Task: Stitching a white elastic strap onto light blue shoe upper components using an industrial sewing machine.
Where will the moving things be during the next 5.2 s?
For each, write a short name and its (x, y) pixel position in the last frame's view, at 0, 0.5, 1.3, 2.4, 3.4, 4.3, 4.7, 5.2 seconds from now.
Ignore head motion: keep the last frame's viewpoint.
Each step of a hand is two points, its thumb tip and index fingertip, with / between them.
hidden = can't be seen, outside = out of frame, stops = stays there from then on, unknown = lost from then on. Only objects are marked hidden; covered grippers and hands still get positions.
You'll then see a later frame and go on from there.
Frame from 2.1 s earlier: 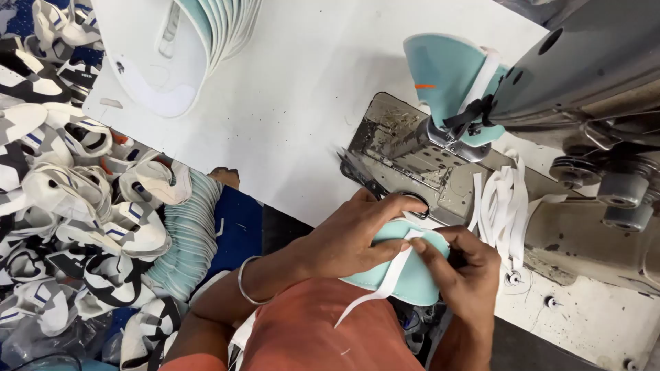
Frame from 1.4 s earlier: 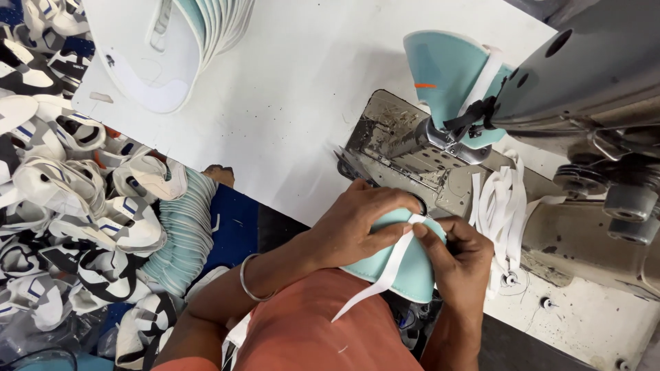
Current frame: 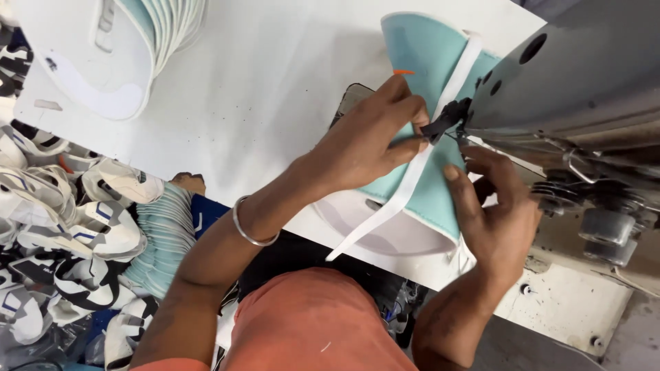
light blue shoe upper: (433, 58) (433, 58) (433, 58) (433, 58) (433, 58) (433, 58) (348, 86) (415, 3)
light blue shoe upper: (407, 194) (415, 207) (424, 175) (405, 179) (447, 179) (439, 194) stops
white elastic strap: (394, 204) (388, 232) (429, 204) (404, 199) (495, 178) (475, 179) stops
black-handled scissors: (341, 182) (341, 182) (341, 182) (341, 182) (341, 182) (360, 233) (382, 240) (358, 206)
left hand: (418, 153)/(411, 130) (425, 201)/(437, 199) (425, 219)/(418, 198) (379, 242)/(385, 224) (423, 159)/(425, 133) (392, 152)/(391, 127) (353, 105)/(349, 80) (390, 57)/(394, 14)
right hand: (451, 165)/(478, 148) (441, 221)/(451, 163) (451, 216)/(455, 153) (413, 186)/(440, 178) (544, 143)/(533, 138) (367, 241)/(384, 209) (401, 250)/(369, 236) (355, 242)/(361, 205)

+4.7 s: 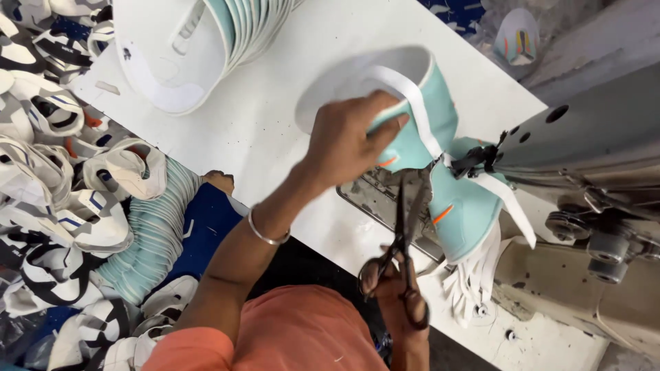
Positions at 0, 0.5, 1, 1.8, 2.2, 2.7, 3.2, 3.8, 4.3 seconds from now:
light blue shoe upper: (397, 108) (470, 56) hidden hidden hidden hidden hidden hidden hidden
light blue shoe upper: (464, 206) (464, 206) (464, 132) (470, 126) stops
white elastic strap: (500, 191) (500, 191) (451, 172) (494, 131) stops
white elastic strap: hidden hidden hidden hidden hidden hidden (464, 231) (438, 273) (362, 229)
black-handled scissors: (399, 245) (379, 214) (379, 199) stops
left hand: (404, 121)/(405, 102) (445, 89)/(461, 57) (444, 180)/(457, 156) (367, 161)/(373, 139) (341, 162)/(338, 154) (337, 161)/(336, 154) (336, 163)/(334, 155) (364, 204)/(369, 195) (371, 185)/(377, 192)
right hand: (409, 261)/(375, 249) (371, 246)/(376, 216) (451, 210)/(464, 182) (444, 246)/(463, 225) (438, 234)/(441, 227) (387, 234)/(402, 217) (464, 235)/(470, 234) (445, 250)/(441, 246) (358, 265)/(358, 277)

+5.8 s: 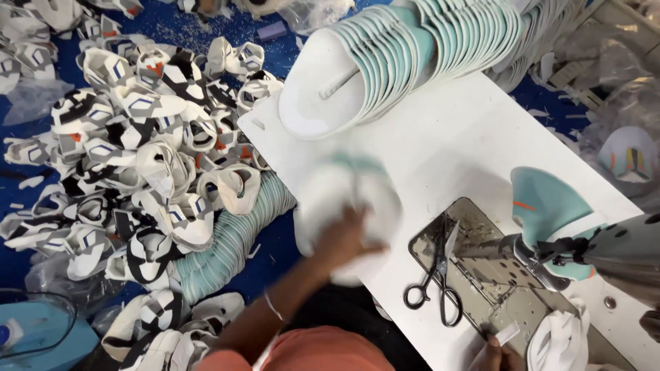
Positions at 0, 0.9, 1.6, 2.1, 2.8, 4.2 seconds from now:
light blue shoe upper: (349, 216) (391, 294) (459, 336) (446, 365) (443, 366) (513, 305)
white elastic strap: (500, 338) (483, 360) (440, 370) outside outside (505, 318)
left hand: (383, 247)/(367, 202) (402, 262)/(403, 247) (456, 345)/(468, 312) (452, 350)/(472, 320) (459, 348)/(465, 325) (528, 275)/(530, 258)
right hand: (492, 340)/(485, 336) (496, 361)/(485, 362) (445, 355)/(442, 351) (460, 361)/(465, 349) (461, 351)/(461, 353) (537, 276)/(549, 279)

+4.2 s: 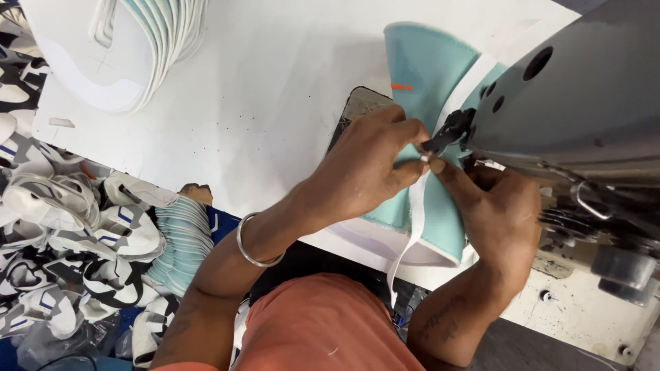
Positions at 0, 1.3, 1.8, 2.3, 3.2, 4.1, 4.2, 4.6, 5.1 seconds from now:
light blue shoe upper: (418, 211) (412, 207) (420, 198) (415, 211) (409, 221) (406, 216) (421, 222) (460, 209) (457, 208)
white elastic strap: (416, 227) (434, 278) (422, 227) (409, 264) (383, 291) (397, 269) (438, 266) (511, 232) (513, 210)
left hand: (424, 169)/(421, 144) (421, 254)/(428, 238) (413, 246)/(419, 229) (405, 235)/(418, 219) (398, 188)/(418, 165) (434, 148)/(455, 137) (430, 158)/(450, 137) (428, 190)/(433, 159) (423, 176)/(428, 149)
right hand: (437, 160)/(454, 152) (443, 255)/(452, 185) (450, 250)/(455, 172) (449, 255)/(485, 217) (425, 209)/(445, 201) (439, 206)/(453, 202) (467, 204)/(484, 193) (498, 186)/(517, 148) (603, 206)/(620, 210)

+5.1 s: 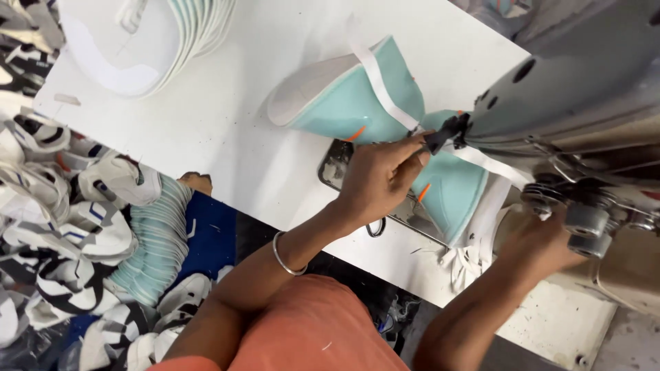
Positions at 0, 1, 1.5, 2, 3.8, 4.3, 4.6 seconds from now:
light blue shoe upper: (351, 98) (351, 98) (367, 61) (429, 7) hidden hidden hidden
light blue shoe upper: (452, 185) (442, 94) stops
light blue shoe upper: (122, 46) (122, 46) (122, 46) (122, 46) (136, 65) (275, 199) (320, 236)
white elastic strap: (376, 85) (376, 85) (388, 52) hidden hidden hidden hidden
white elastic strap: hidden hidden hidden hidden hidden (519, 255) (427, 291)
black-handled scissors: (371, 218) (388, 221) (398, 222) (371, 204) (361, 180) stops
left hand: (425, 156)/(431, 134) (416, 156)/(423, 129) (385, 123)/(390, 97) (428, 88)/(452, 43) (232, 130)/(182, 79) (258, 145)/(218, 119) (315, 204)/(311, 193)
right hand: (563, 208)/(576, 212) (354, 218)/(376, 196) (407, 267)/(375, 225) (366, 224)/(379, 202) (493, 212)/(494, 212) (559, 260)/(552, 264) (458, 278)/(451, 279)

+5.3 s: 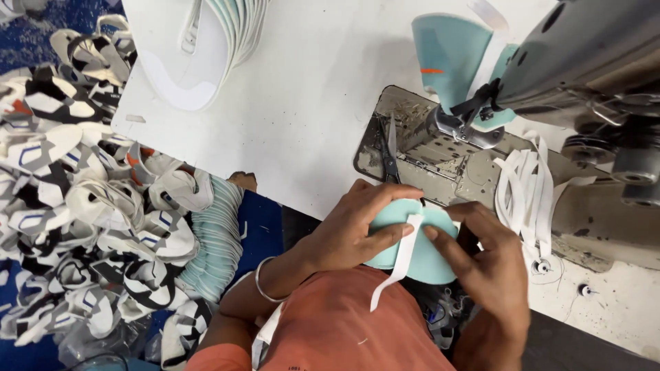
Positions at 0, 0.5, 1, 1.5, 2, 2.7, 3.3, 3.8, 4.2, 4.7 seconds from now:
light blue shoe upper: (415, 242) (416, 250) (409, 248) (424, 204) (431, 167) (435, 172) (429, 162) (433, 155) (429, 169) (424, 157)
white elastic strap: (401, 263) (405, 270) (402, 266) (421, 223) (423, 191) (425, 180) (436, 163) (438, 160) stops
left hand: (409, 232)/(418, 195) (418, 233)/(423, 202) (418, 224)/(419, 192) (436, 171)/(440, 155) (436, 134)/(437, 116) (412, 172)/(432, 134) (427, 210)/(430, 200) (432, 197)/(432, 186) (428, 188)/(429, 180) (417, 196)/(424, 185)
right hand: (437, 230)/(449, 214) (431, 228)/(435, 226) (431, 219)/(432, 221) (449, 168)/(471, 165) (447, 126)/(475, 108) (468, 197)/(509, 147) (465, 222)/(468, 148) (461, 209)/(472, 136) (454, 199)/(482, 146) (446, 172)/(470, 147)

